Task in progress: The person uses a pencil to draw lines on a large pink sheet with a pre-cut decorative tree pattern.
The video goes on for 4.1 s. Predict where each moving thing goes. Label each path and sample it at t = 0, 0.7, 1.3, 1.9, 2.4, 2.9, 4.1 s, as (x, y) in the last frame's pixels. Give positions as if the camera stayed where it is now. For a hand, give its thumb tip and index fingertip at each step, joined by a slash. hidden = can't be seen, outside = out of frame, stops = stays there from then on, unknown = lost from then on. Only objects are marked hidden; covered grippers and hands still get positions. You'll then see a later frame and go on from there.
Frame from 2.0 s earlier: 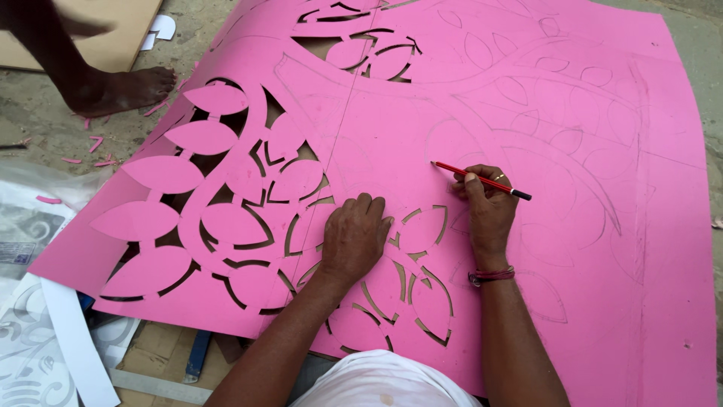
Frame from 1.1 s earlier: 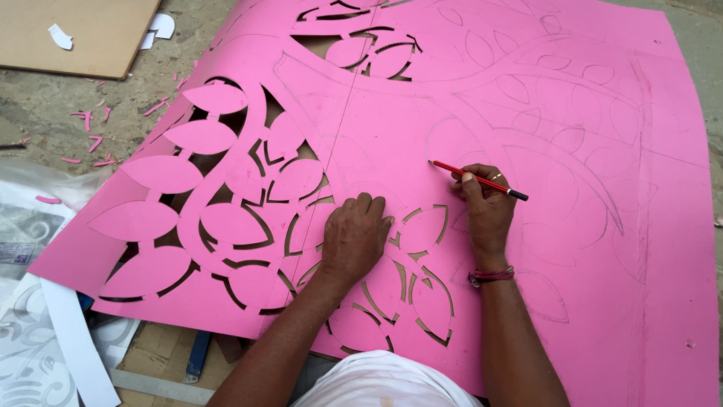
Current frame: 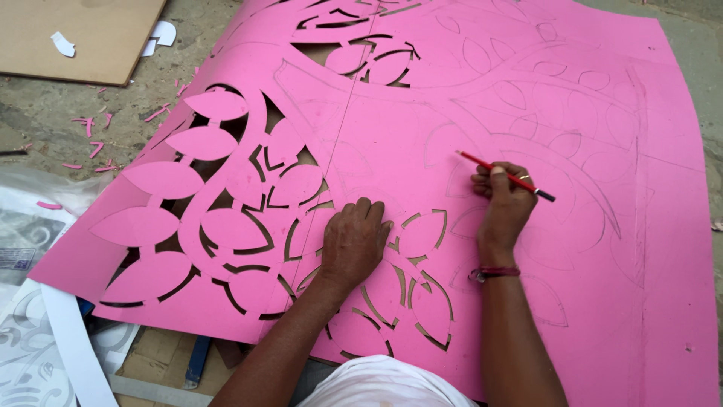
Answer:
red pencil with black end: (505, 175) (506, 152) (504, 152) (505, 163) (504, 171) (498, 181) (500, 178)
right hand: (499, 166)/(494, 164) (499, 144)/(495, 141) (498, 145)/(494, 143) (498, 154)/(494, 153) (497, 162)/(493, 160) (491, 173)/(487, 171) (492, 168)/(488, 165)

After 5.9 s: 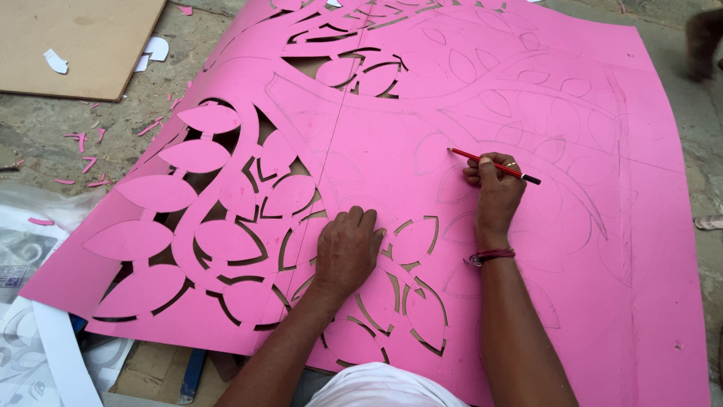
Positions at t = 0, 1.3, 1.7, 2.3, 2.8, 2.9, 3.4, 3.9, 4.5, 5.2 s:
red pencil with black end: (494, 165) (485, 184) (465, 189) (494, 174) (492, 155) (493, 155) (492, 164) (491, 172) (483, 183) (494, 168)
right hand: (487, 157)/(483, 156) (477, 176)/(472, 175) (462, 182)/(455, 180) (483, 167)/(481, 164) (482, 148)/(479, 145) (481, 149)/(478, 146) (482, 158)/(478, 155) (480, 166)/(477, 162) (471, 176)/(467, 173) (483, 163)/(481, 159)

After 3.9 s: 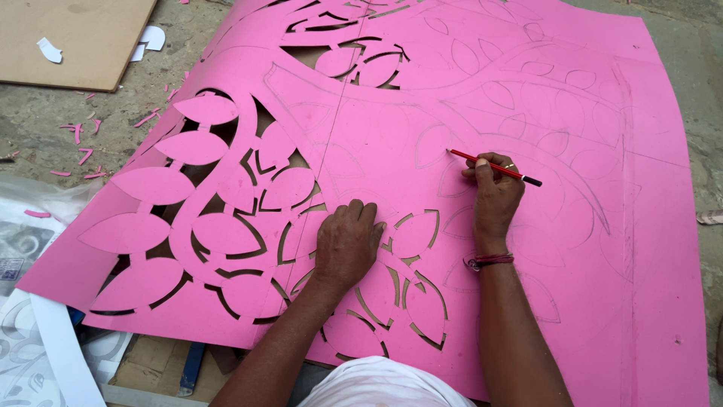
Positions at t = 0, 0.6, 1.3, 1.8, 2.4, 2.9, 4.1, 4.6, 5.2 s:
red pencil with black end: (494, 166) (486, 177) (497, 162) (496, 163) (496, 165) (477, 185) (473, 177) (462, 173) (462, 171)
right hand: (483, 160)/(480, 156) (473, 170)/(469, 167) (486, 156)/(483, 153) (486, 157)/(482, 154) (488, 158)/(485, 153) (467, 179)/(463, 176) (464, 171)/(459, 168) (450, 166)/(447, 165) (451, 165)/(448, 162)

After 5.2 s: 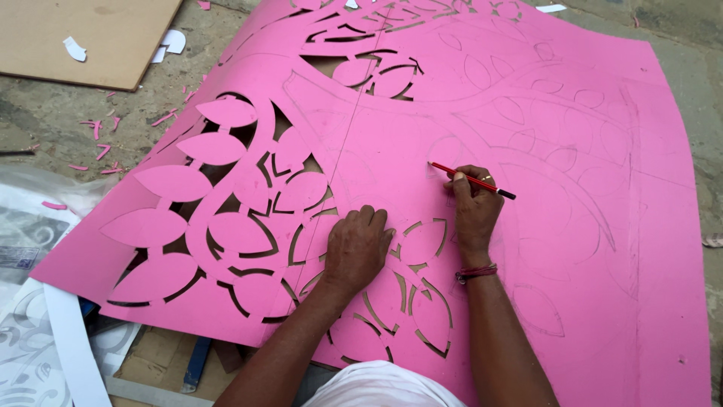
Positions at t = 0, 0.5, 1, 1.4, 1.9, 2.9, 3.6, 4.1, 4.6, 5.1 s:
red pencil with black end: (472, 180) (483, 156) (483, 155) (560, 171) (515, 160) (513, 159) (511, 160) (518, 171) (526, 184) (520, 167)
right hand: (461, 173)/(458, 171) (474, 149)/(470, 148) (474, 149)/(470, 148) (549, 161)/(548, 159) (507, 155)/(503, 152) (508, 154)/(504, 151) (502, 154)/(499, 151) (510, 164)/(506, 162) (518, 176)/(515, 174) (513, 163)/(510, 160)

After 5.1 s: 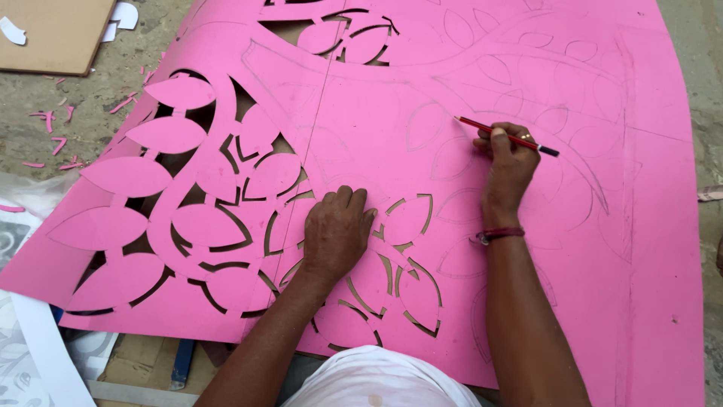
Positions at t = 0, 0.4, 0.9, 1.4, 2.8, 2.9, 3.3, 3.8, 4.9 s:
red pencil with black end: (506, 136) (498, 131) (497, 134) (502, 142) (612, 245) (578, 248) (532, 179) (523, 178) (524, 178)
right hand: (499, 131)/(496, 128) (489, 125)/(485, 122) (489, 127)/(485, 125) (492, 135)/(489, 132) (601, 230)/(594, 229) (573, 234)/(567, 232) (518, 169)/(516, 166) (509, 171)/(507, 168) (511, 169)/(509, 165)

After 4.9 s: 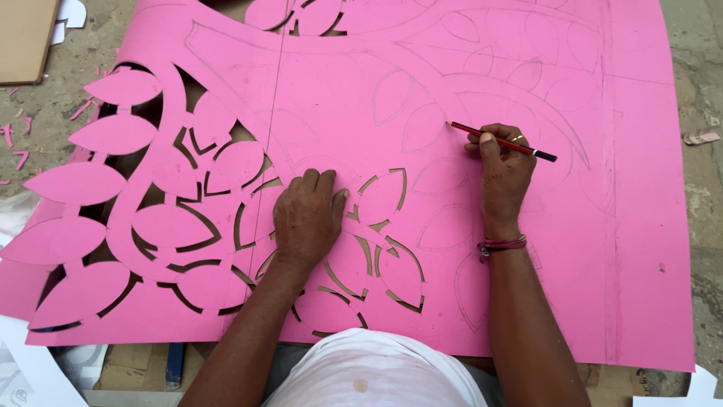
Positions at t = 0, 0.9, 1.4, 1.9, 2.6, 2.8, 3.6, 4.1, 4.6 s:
red pencil with black end: (500, 141) (507, 161) (510, 173) (513, 186) (499, 137) (496, 137) (504, 159) (509, 172) (514, 189)
right hand: (486, 132)/(483, 129) (492, 153)/(489, 148) (496, 165)/(493, 160) (499, 179)/(496, 174) (485, 132)/(483, 128) (483, 132)/(480, 128) (491, 151)/(488, 147) (494, 165)/(493, 160) (499, 181)/(497, 175)

